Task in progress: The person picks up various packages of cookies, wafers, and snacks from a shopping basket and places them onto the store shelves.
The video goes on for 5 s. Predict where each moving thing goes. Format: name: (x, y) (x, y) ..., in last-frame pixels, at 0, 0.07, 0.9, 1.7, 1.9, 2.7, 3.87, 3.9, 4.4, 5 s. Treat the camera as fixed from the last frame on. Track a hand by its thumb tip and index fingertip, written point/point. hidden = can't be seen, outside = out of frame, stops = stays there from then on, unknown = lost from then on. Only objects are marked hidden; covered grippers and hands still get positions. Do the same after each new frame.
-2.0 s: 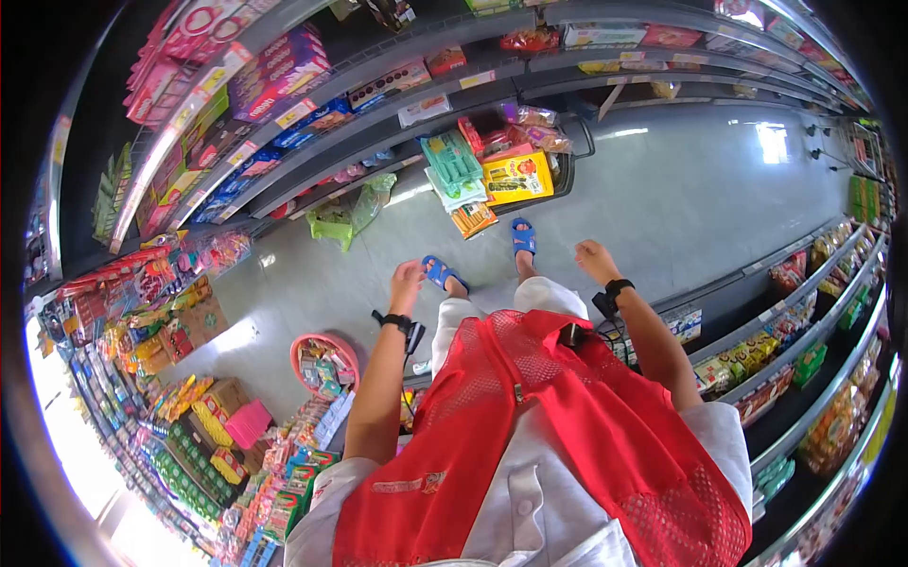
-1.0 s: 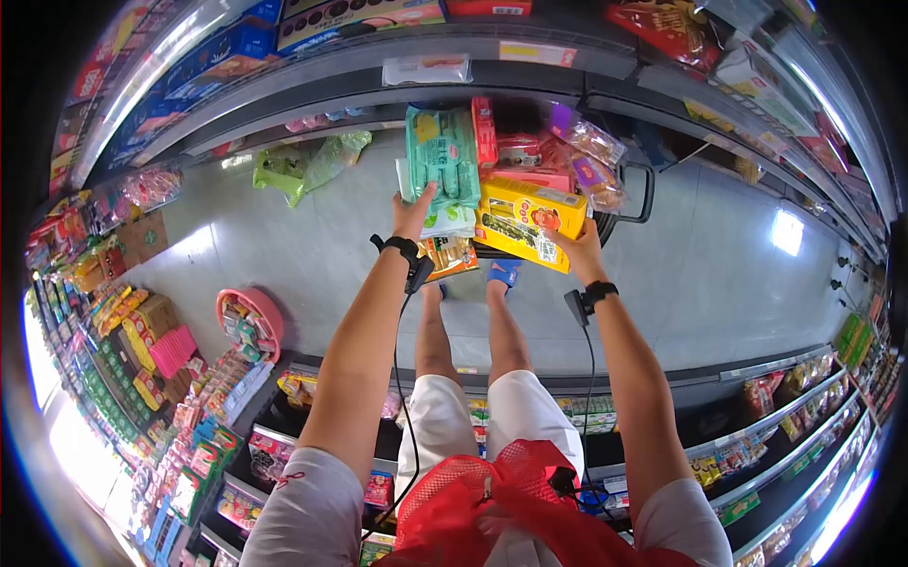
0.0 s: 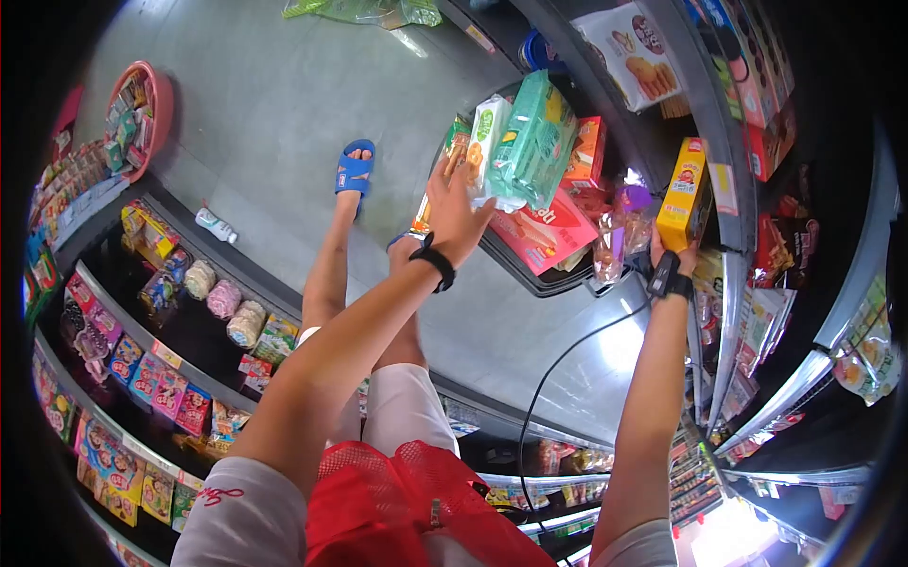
yellow snack box: (684, 194) (689, 189) (685, 164) stops
teal wafer package: (533, 139) (534, 140) (531, 149) (682, 197) (695, 194) stops
white and green cookie package: (487, 145) (484, 150) (485, 152) (506, 142) (508, 143) (492, 190) (378, 223) (378, 223) (368, 237) (383, 227)
orange and green biscuit stick package: (445, 170) (449, 163) (455, 183) (455, 186) (456, 186) (442, 187) (373, 160) (373, 160) (365, 173) (392, 164)
orange biscuit box: (585, 153) (585, 153) (585, 153) (585, 153) (585, 153) (585, 153) (490, 167) (490, 167) (506, 164) (570, 184)
left hand: (491, 203)/(467, 160) (479, 211)/(458, 167) (436, 208)/(431, 196) (446, 209)/(432, 194) (448, 209)/(436, 195) (458, 193)/(457, 203) (361, 237)/(362, 220) (362, 238)/(362, 220) (353, 249)/(349, 231) (362, 241)/(365, 214)
right hand: (701, 227)/(682, 213) (704, 217)/(689, 201) (541, 176)/(532, 187) (691, 233)/(682, 221) (701, 227)/(693, 216) (462, 238)/(495, 201) (501, 166)/(516, 161) (499, 165)/(511, 161) (504, 169)/(510, 163) (580, 191)/(581, 194)

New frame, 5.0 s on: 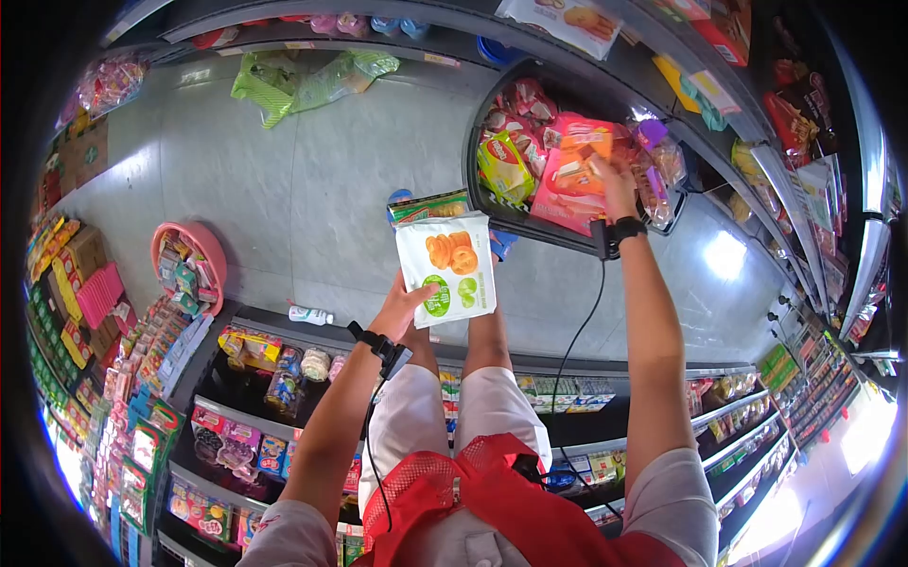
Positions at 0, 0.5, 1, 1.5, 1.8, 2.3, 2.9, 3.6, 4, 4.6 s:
white and green cookie package: (447, 268) (443, 262) (446, 251) (461, 192) (467, 193) (466, 191) (452, 190) (546, 386) outside outside
orange and green biscuit stick package: (430, 210) (427, 201) (429, 190) (445, 157) (455, 137) (475, 163) (499, 196) (636, 368) outside hidden
orange biscuit box: (579, 160) (509, 176) (513, 166) (513, 166) (513, 166) (513, 166) (513, 166) (513, 166) hidden hidden
lime green Nabati wafer packs: (504, 167) (504, 167) (504, 167) hidden hidden hidden (604, 204) (744, 495) outside hidden
left hand: (434, 288)/(428, 264) (431, 279)/(430, 261) (432, 268)/(435, 255) (443, 206)/(457, 203) (453, 206)/(462, 202) (450, 203)/(461, 198) (438, 206)/(453, 200) (506, 421)/(530, 374) outside outside/(316, 561)
right hand: (595, 156)/(599, 156) (539, 154)/(526, 164) (529, 179)/(531, 167) (508, 187)/(508, 170) (500, 191)/(501, 174) (504, 186)/(507, 174) (594, 213)/(569, 208) (650, 421)/(632, 374) (618, 566)/(656, 536) outside

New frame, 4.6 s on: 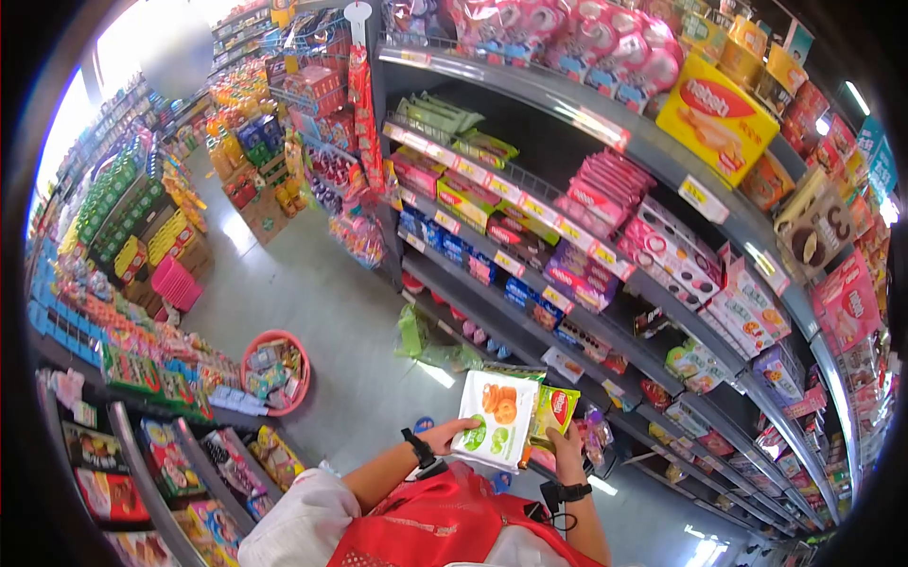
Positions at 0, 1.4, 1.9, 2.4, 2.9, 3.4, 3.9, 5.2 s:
white and green cookie package: (495, 418) (386, 342) (391, 339) (483, 365) (512, 403) (515, 401) (506, 406) (517, 337)
orange and green biscuit stick package: (516, 376) (365, 296) (379, 287) (500, 312) (517, 335) (533, 357) (480, 386) (474, 347)
lime green Nabati wafer packs: (553, 414) (546, 170) (539, 167) (539, 167) (539, 167) (539, 167) (539, 167) hidden
left hand: (477, 423)/(488, 426) (361, 355)/(367, 341) (370, 350)/(381, 338) (464, 367)/(473, 359) (496, 389)/(493, 389) (499, 387)/(490, 382) (483, 392)/(488, 396) (464, 348)/(463, 348)
right hand: (549, 432)/(553, 418) (560, 175)/(556, 150) (458, 307)/(469, 284) (485, 395)/(504, 373) (519, 425)/(516, 416) (521, 425)/(520, 416) (518, 423)/(513, 415) (521, 341)/(515, 347)

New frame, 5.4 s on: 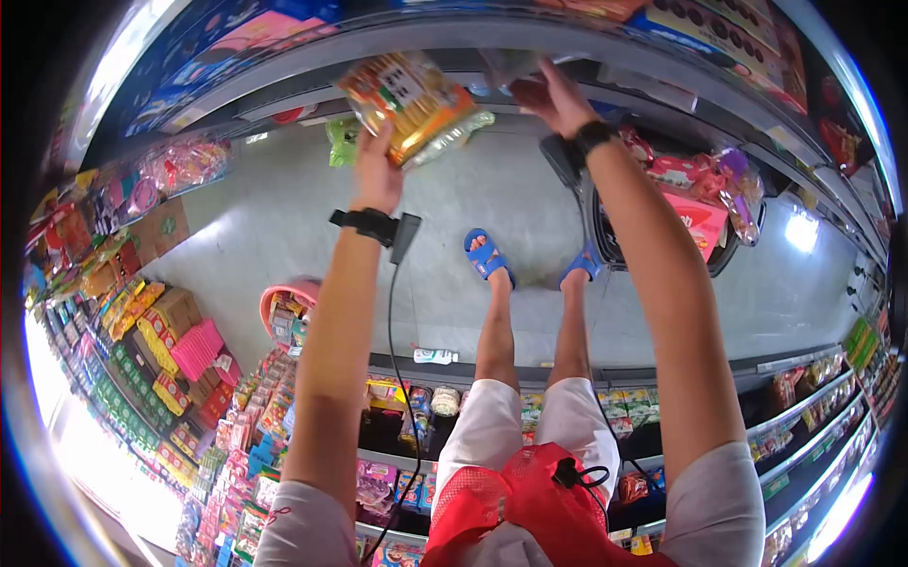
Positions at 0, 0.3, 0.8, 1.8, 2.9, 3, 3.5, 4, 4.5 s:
white and green cookie package: (522, 65) (542, 62) (536, 55) stops
orange and green biscuit stick package: (406, 103) (399, 77) (393, 56) stops
pair of pink Nabati wafer boxes: (695, 221) (695, 221) (695, 221) (683, 221) (684, 224) (683, 223) (706, 253) (766, 520) hidden
left hand: (386, 125)/(387, 114) (387, 87)/(395, 80) (455, 104)/(452, 95) (644, 248)/(634, 227) (606, 284)/(596, 258) (599, 289)/(588, 264) (646, 317)/(638, 280) (713, 544)/(783, 486) unknown
right hand: (541, 57)/(522, 73) (543, 50)/(519, 50) (624, 206)/(624, 208) (677, 217)/(686, 191) (689, 227)/(682, 198) (682, 224)/(675, 197) (709, 275)/(714, 255) outside unknown

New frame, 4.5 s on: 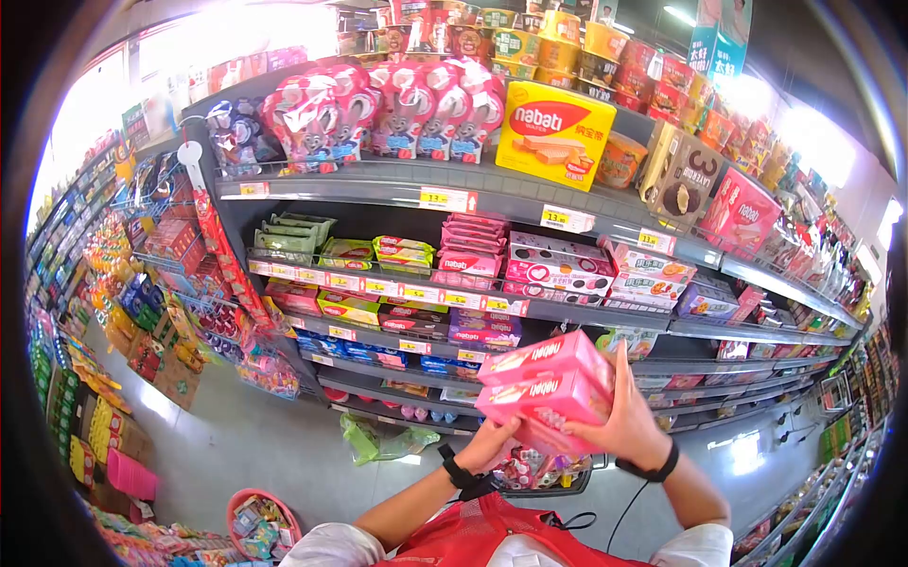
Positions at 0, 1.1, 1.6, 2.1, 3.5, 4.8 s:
pair of pink Nabati wafer boxes: (546, 393) (536, 125) (527, 178) stops
pink cartoon snack bags: hidden hidden hidden hidden (524, 473) (480, 485)
left hand: (514, 418)/(525, 398) (346, 553)/(344, 556) (374, 513)/(375, 512) (381, 555)/(377, 552) (516, 478)/(517, 469) (465, 469)/(474, 478)
right hand: (570, 428)/(614, 346) (523, 115)/(510, 67) (578, 129)/(583, 108) (587, 490)/(585, 492) (538, 467)/(534, 466) (516, 476)/(511, 478)

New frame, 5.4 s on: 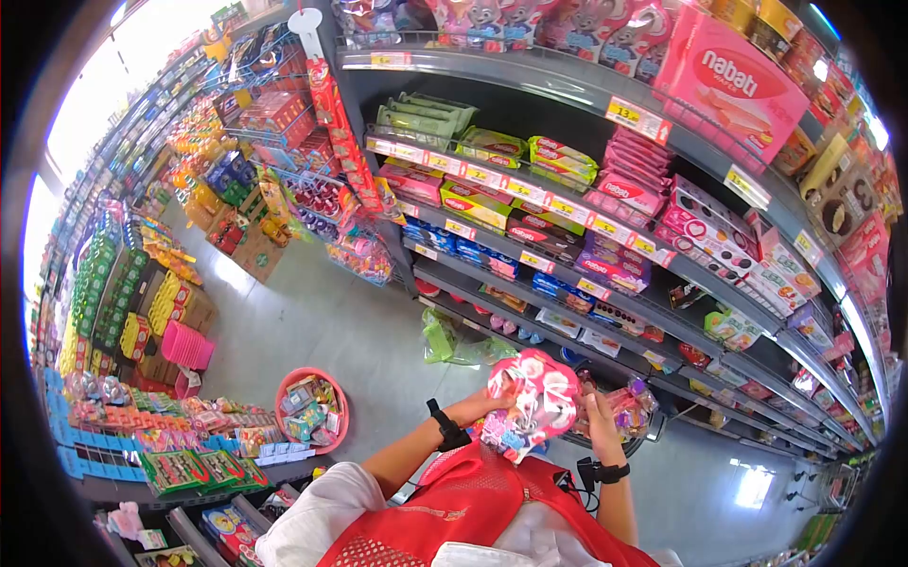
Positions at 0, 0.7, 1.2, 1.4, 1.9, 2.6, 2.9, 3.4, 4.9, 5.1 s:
pink cartoon snack bags: (531, 403) (602, 350) (630, 328) (650, 303) (613, 265) (607, 261) hidden hidden hidden hidden
clear and purple cookie package: (636, 417) (636, 417) (636, 417) (636, 417) (636, 417) (636, 417) (636, 417) (636, 417) (591, 419) (588, 419)
left hand: (515, 402)/(522, 394) (597, 355)/(600, 349) (575, 342)/(568, 341) (564, 335)/(562, 336) (457, 218)/(504, 219) (316, 367)/(383, 361) (396, 256)/(436, 275) (505, 364)/(497, 371) (581, 419)/(591, 407) (576, 418)/(587, 406)
right hand: (591, 398)/(584, 390) (605, 382)/(603, 363) (635, 351)/(633, 340) (653, 319)/(651, 313) (644, 263)/(639, 261) (646, 247)/(641, 239) (635, 283)/(646, 279) (587, 482)/(585, 486) (608, 420)/(607, 423) (617, 409)/(618, 399)

